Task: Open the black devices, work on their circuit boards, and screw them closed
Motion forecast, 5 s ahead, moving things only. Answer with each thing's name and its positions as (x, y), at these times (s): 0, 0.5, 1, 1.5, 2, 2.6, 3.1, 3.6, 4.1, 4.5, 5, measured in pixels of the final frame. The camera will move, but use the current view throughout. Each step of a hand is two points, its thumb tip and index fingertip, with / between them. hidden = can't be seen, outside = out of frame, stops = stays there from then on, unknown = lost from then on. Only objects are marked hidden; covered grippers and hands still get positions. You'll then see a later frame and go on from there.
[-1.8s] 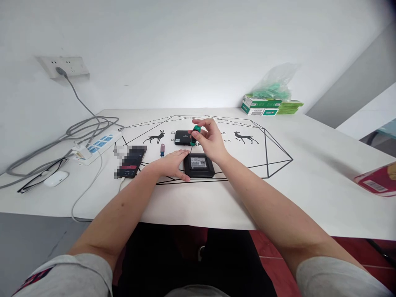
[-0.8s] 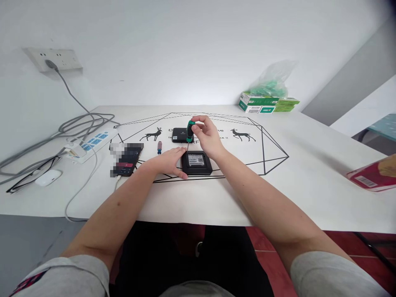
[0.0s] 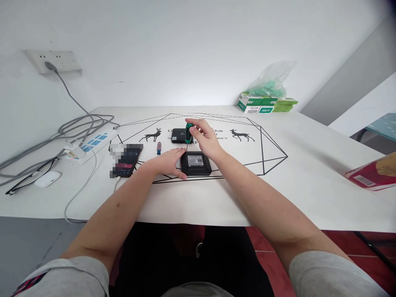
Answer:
green and black screwdriver: (188, 133) (190, 132) (187, 134) (191, 132) (189, 142) (190, 143) (193, 142) (193, 143) (191, 142) (194, 143) (190, 143)
right hand: (189, 127)/(184, 121) (185, 129)/(190, 123) (187, 130)/(187, 124) (187, 131)/(191, 122) (185, 141)/(186, 131) (192, 133)/(187, 133) (198, 132)/(193, 132) (185, 137)/(195, 134) (196, 132)/(188, 132) (185, 137)/(193, 134) (191, 134)/(186, 133)

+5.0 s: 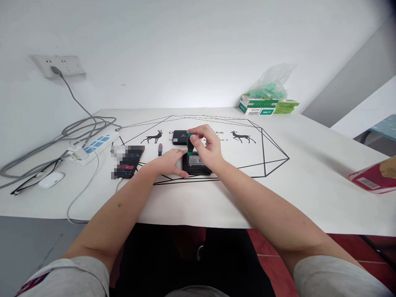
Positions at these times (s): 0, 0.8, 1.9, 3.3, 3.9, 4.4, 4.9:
green and black screwdriver: (191, 144) (192, 144) (192, 144) hidden (229, 151) stops
black square device with label: (197, 163) (197, 164) (197, 163) (198, 163) (191, 151) (190, 157) (206, 147)
left hand: (190, 177)/(188, 155) (191, 177)/(189, 155) (189, 177)/(189, 154) (189, 178)/(188, 153) (192, 171)/(189, 157) (191, 172)/(189, 166) (172, 150)/(169, 150)
right hand: (192, 136)/(187, 135) (185, 139)/(192, 136) (193, 134)/(190, 137) (199, 152)/(210, 156) (187, 149)/(189, 136) (188, 174)/(181, 155) (203, 159)/(203, 147)

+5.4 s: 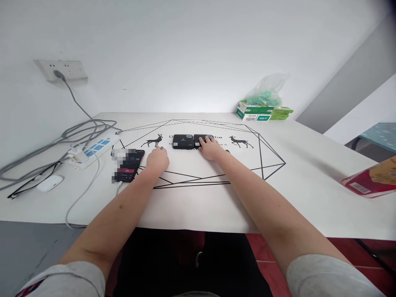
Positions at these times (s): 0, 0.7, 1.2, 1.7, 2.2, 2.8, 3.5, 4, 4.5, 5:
green and black screwdriver: (227, 153) (227, 153) (227, 153) (227, 153) (222, 145) (217, 137) (209, 142) (210, 143) (207, 144) (213, 142)
black square device with label: (183, 141) (183, 141) (183, 142) (187, 154) (193, 161) (197, 170) stops
left hand: (163, 156)/(164, 154) (165, 156)/(164, 151) (169, 155)/(167, 152) (188, 157)/(177, 133) (192, 178)/(192, 146) (196, 186)/(202, 160) (197, 186)/(201, 161) (197, 186)/(201, 161) (199, 180)/(199, 159) (198, 175)/(198, 161)
right hand: (199, 147)/(201, 138) (199, 151)/(197, 144) (175, 153)/(176, 136) (184, 165)/(181, 136) (201, 153)/(203, 138) (212, 135)/(216, 123) (203, 143)/(205, 131) (209, 139)/(206, 131) (213, 139)/(206, 136) (209, 143)/(209, 131)

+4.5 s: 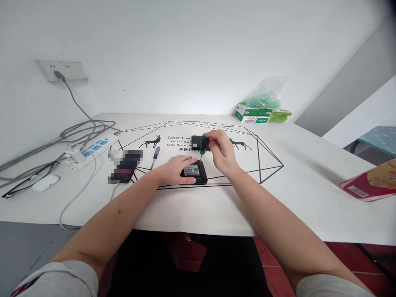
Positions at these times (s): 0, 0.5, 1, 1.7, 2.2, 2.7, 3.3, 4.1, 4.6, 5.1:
green and black screwdriver: (204, 145) (209, 143) (208, 144) (207, 144) (207, 143) (210, 140) (208, 141) (204, 143) (200, 146) (196, 147)
black square device with label: (194, 172) (194, 172) (194, 172) (194, 173) (194, 172) (193, 172) (193, 172) (193, 172) (203, 178) (203, 178)
left hand: (196, 182)/(197, 161) (196, 177)/(196, 163) (196, 175)/(196, 164) (195, 175)/(195, 163) (195, 174)/(194, 163) (193, 173)/(193, 162) (184, 157)/(184, 161) (184, 190)/(187, 161) (193, 196)/(194, 164) (194, 196)/(194, 161)
right hand: (210, 140)/(204, 138) (207, 144)/(207, 132) (201, 144)/(211, 136) (209, 142)/(206, 134) (205, 145)/(209, 131) (206, 142)/(213, 128) (206, 142)/(217, 130) (203, 145)/(209, 132) (199, 148)/(200, 133) (194, 145)/(193, 135)

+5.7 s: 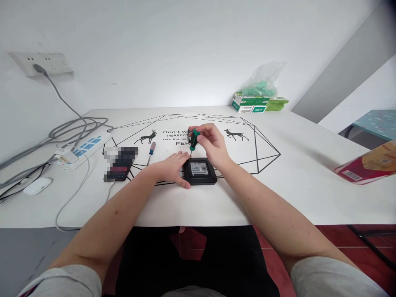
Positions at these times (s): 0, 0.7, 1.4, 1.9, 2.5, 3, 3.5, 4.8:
right hand: (195, 136)/(196, 132) (198, 135)/(193, 130) (198, 133)/(188, 128) (191, 136)/(193, 125) (193, 137)/(192, 125) (193, 139)/(191, 124) (191, 140)/(189, 124) (187, 142)/(188, 125)

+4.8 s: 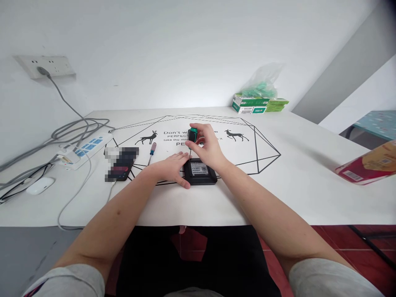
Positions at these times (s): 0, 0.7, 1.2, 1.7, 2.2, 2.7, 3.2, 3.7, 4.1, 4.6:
green and black screwdriver: (192, 139) (193, 138) (192, 138) (193, 138) (194, 137) (193, 138) (193, 139) (193, 138) (196, 136) (200, 134)
left hand: (191, 188)/(193, 152) (191, 188)/(192, 153) (188, 191)/(192, 154) (189, 190)/(192, 155) (192, 186)/(194, 159) (191, 187)/(192, 156) (191, 188)/(192, 157) (191, 188)/(193, 157) (191, 188)/(192, 157) (190, 162)/(188, 161)
right hand: (187, 143)/(188, 126) (192, 140)/(190, 123) (191, 141)/(190, 123) (189, 140)/(193, 123) (190, 140)/(195, 123) (193, 140)/(191, 125) (194, 139)/(191, 125) (191, 140)/(194, 122) (193, 138)/(197, 122) (197, 134)/(205, 120)

